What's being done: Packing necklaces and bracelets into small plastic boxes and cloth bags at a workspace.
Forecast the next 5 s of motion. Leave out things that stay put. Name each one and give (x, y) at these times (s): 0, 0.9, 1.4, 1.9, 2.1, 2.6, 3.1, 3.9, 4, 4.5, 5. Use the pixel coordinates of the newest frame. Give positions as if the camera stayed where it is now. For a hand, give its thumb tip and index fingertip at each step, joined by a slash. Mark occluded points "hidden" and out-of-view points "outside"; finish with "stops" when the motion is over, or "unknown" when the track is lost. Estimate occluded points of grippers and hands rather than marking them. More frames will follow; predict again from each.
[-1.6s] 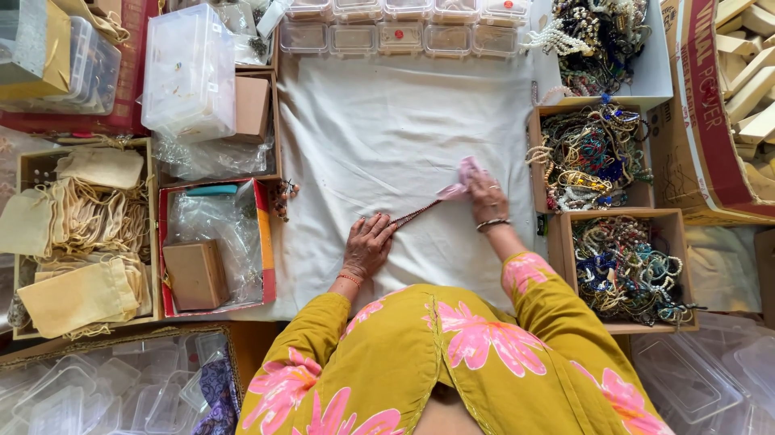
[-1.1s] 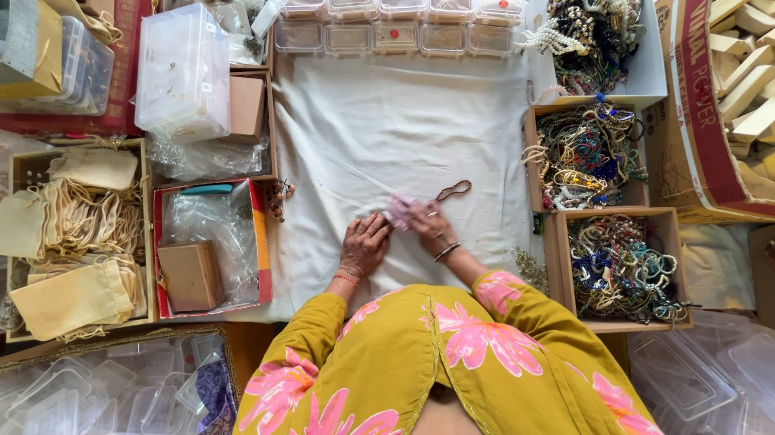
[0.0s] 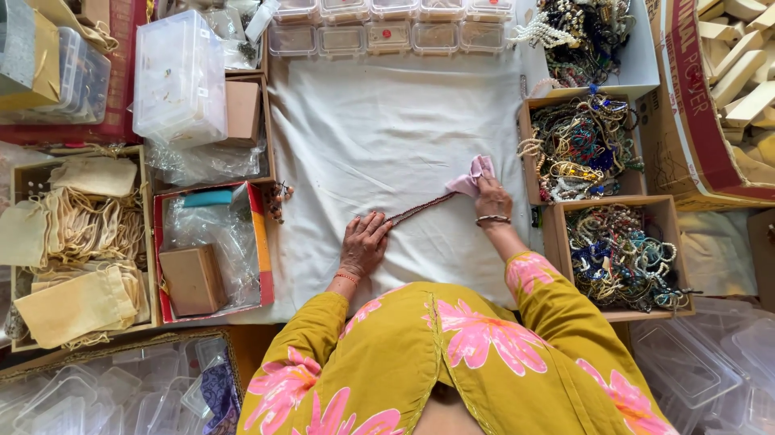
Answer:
dark red bead necklace: (421, 208) (417, 211) (417, 213) (441, 210) (423, 218) (432, 188) (433, 190) (422, 201) (430, 196) (448, 183) (453, 186)
pink wiping cloth: (473, 176) (430, 187) (472, 180) (503, 199) (503, 199) (503, 199) (501, 182) (459, 162) (475, 157) (414, 184) (419, 181)
left hand: (385, 236)/(390, 221) (386, 235)/(390, 221) (386, 235)/(391, 222) (417, 228)/(417, 223) (400, 207)/(405, 206) (388, 207)/(389, 208) (399, 237)/(402, 217) stops
right hand: (478, 189)/(473, 180) (437, 207)/(425, 197) (485, 205)/(474, 189) (432, 230)/(431, 214) (434, 220)/(435, 221) (475, 182)/(473, 177) (488, 202)/(489, 187) (464, 182)/(457, 165) (474, 176)/(471, 163) (437, 206)/(421, 190) (436, 204)/(423, 191)

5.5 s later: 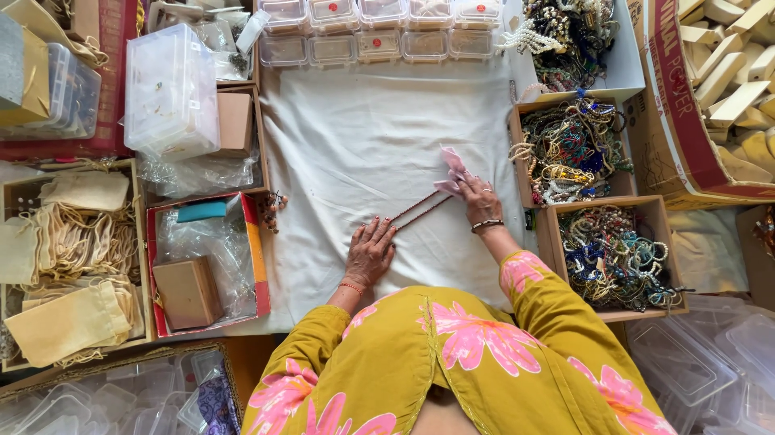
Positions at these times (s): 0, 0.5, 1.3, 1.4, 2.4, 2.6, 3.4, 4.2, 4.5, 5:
dark red bead necklace: (419, 209) (438, 195) (438, 197) (409, 216) (422, 212) (426, 212) (416, 190) (423, 199) (432, 189) (420, 206)
pink wiping cloth: (453, 173) (395, 204) (401, 200) (434, 182) (470, 179) (480, 185) (472, 201) (448, 174) (388, 203) (445, 160)
left hand: (391, 247)/(393, 226) (391, 247)/(392, 230) (390, 247)/(391, 230) (390, 247)/(391, 227) (391, 248)/(393, 229) (393, 242)/(394, 234) (381, 214)/(384, 207) (406, 249)/(405, 223) (400, 247)/(399, 234) (397, 243)/(399, 225)
right hand: (465, 193)/(454, 179) (423, 222)/(406, 208) (425, 226)/(410, 215) (455, 204)/(443, 193) (485, 205)/(475, 187) (485, 209)/(482, 192) (453, 181)/(449, 177) (450, 187)/(452, 179) (406, 222)/(393, 205) (451, 178)/(447, 161)

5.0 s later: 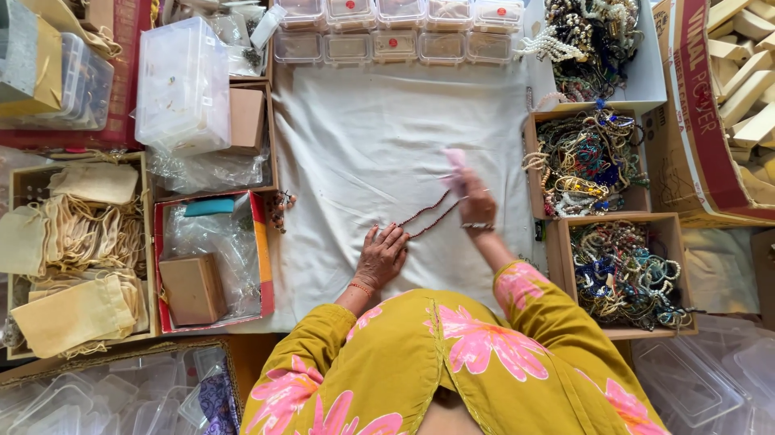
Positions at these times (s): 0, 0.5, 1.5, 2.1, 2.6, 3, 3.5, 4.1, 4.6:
dark red bead necklace: (429, 215) (429, 217) (442, 219) (443, 230) (428, 226) (421, 251) (414, 237) stops
pink wiping cloth: (457, 170) (450, 183) (502, 197) (517, 220) stops
left hand: (404, 250)/(406, 233) (404, 251)/(407, 235) (403, 251)/(405, 241) (419, 238)/(420, 239) (377, 226)/(386, 235) (398, 222)/(412, 219) (391, 222)/(404, 215) (414, 234)/(419, 221) (414, 236)/(413, 241)
right hand: (461, 187)/(459, 170) (473, 203)/(458, 183) (505, 218)/(497, 201) (426, 244)/(424, 239) (476, 204)/(471, 208) (421, 250)/(419, 245) (426, 237)/(424, 239) (422, 235)/(419, 228) (419, 235)/(413, 218)

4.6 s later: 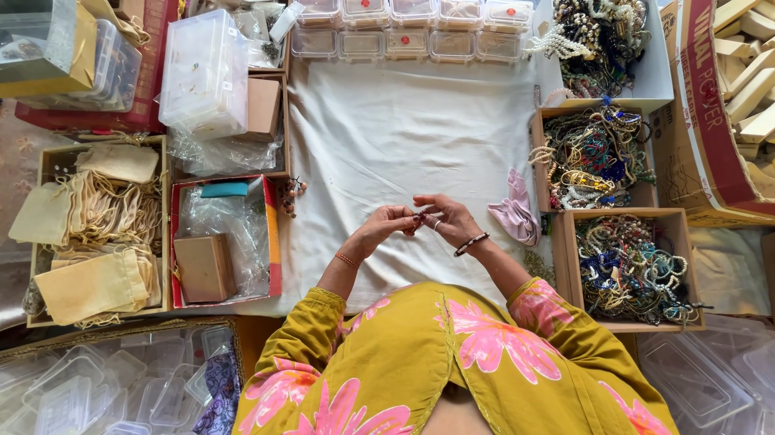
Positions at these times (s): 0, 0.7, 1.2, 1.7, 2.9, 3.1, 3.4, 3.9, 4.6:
dark red bead necklace: (418, 220) (461, 175) (456, 193) (457, 192) (461, 192) stops
pink wiping cloth: (515, 210) (515, 210) (515, 210) (515, 210) (515, 210) (515, 210) (515, 210) (509, 196) (484, 200)
left hand: (415, 220)/(415, 226) (387, 220)/(388, 216) (379, 218)/(382, 214) (379, 217)/(383, 213) (379, 218)/(383, 214) (379, 218)/(383, 214) (379, 218)/(383, 214) (378, 219)/(382, 215) (400, 241)/(394, 227)
right hand: (421, 218)/(416, 202) (452, 191)/(458, 186) (455, 208)/(456, 198) (459, 202)/(460, 198) (463, 199)/(464, 193) (460, 203)/(465, 190) (474, 196)/(477, 184) (502, 214)/(496, 206) (475, 218)/(478, 196)

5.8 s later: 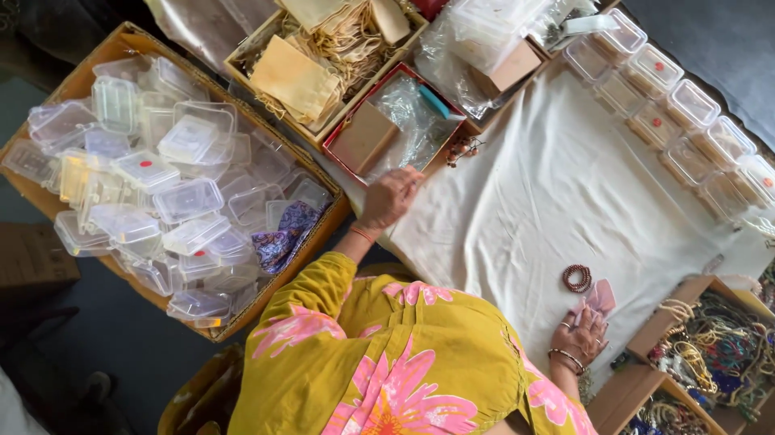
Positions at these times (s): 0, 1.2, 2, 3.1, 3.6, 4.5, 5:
tan drawstring pouch: (294, 79) (294, 79) (427, 66) (503, 212) (518, 230) (535, 236) (512, 247)
left hand: (412, 186)/(420, 176) (321, 106)/(311, 91) (436, 99)/(437, 96) (498, 238)/(508, 232) (528, 255)/(539, 253) (545, 246)/(553, 244) (507, 277)/(537, 264)
right hand: (572, 312)/(588, 304) (563, 311)/(579, 304) (566, 335)/(584, 327) (564, 345)/(587, 340) (549, 301)/(568, 289) (564, 306)/(591, 305) (558, 305)/(586, 298)

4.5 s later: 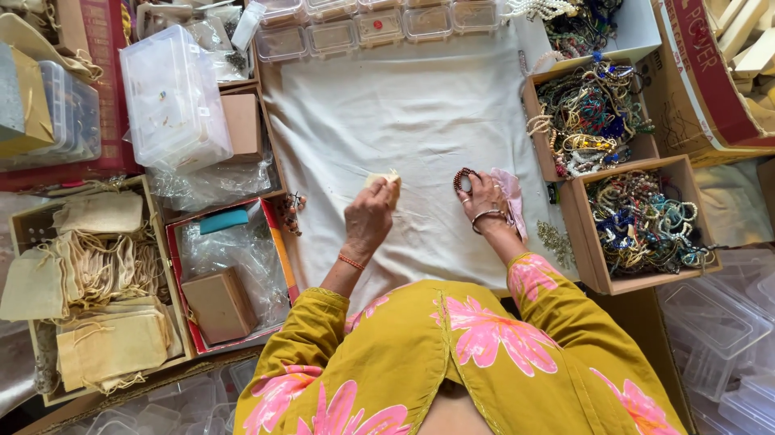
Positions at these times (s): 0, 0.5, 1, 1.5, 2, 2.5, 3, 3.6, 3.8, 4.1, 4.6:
tan drawstring pouch: (383, 187) (384, 209) (383, 212) (383, 212) (383, 212) (383, 212) (383, 212) (389, 214) (393, 219) (328, 197) outside
small cream drawstring pouch: (99, 213) (99, 213) (99, 213) (99, 213) (99, 213) (99, 201) (291, 182) (448, 204) stops
left hand: (389, 195)/(392, 186) (400, 239)/(403, 208) (151, 215)/(137, 213) (119, 202)/(108, 205) (158, 215)/(134, 203) (128, 213)/(123, 204) (281, 193)/(281, 189) (371, 216)/(354, 188) (366, 220)/(364, 207) (319, 208)/(316, 196) outside
right hand: (460, 195)/(472, 172) (456, 199)/(463, 174) (452, 196)/(458, 172) (451, 198)/(457, 174) (451, 199)/(457, 173) (453, 200)/(459, 175) (430, 199)/(442, 169) (449, 203)/(448, 204) (449, 201)/(449, 204) stops

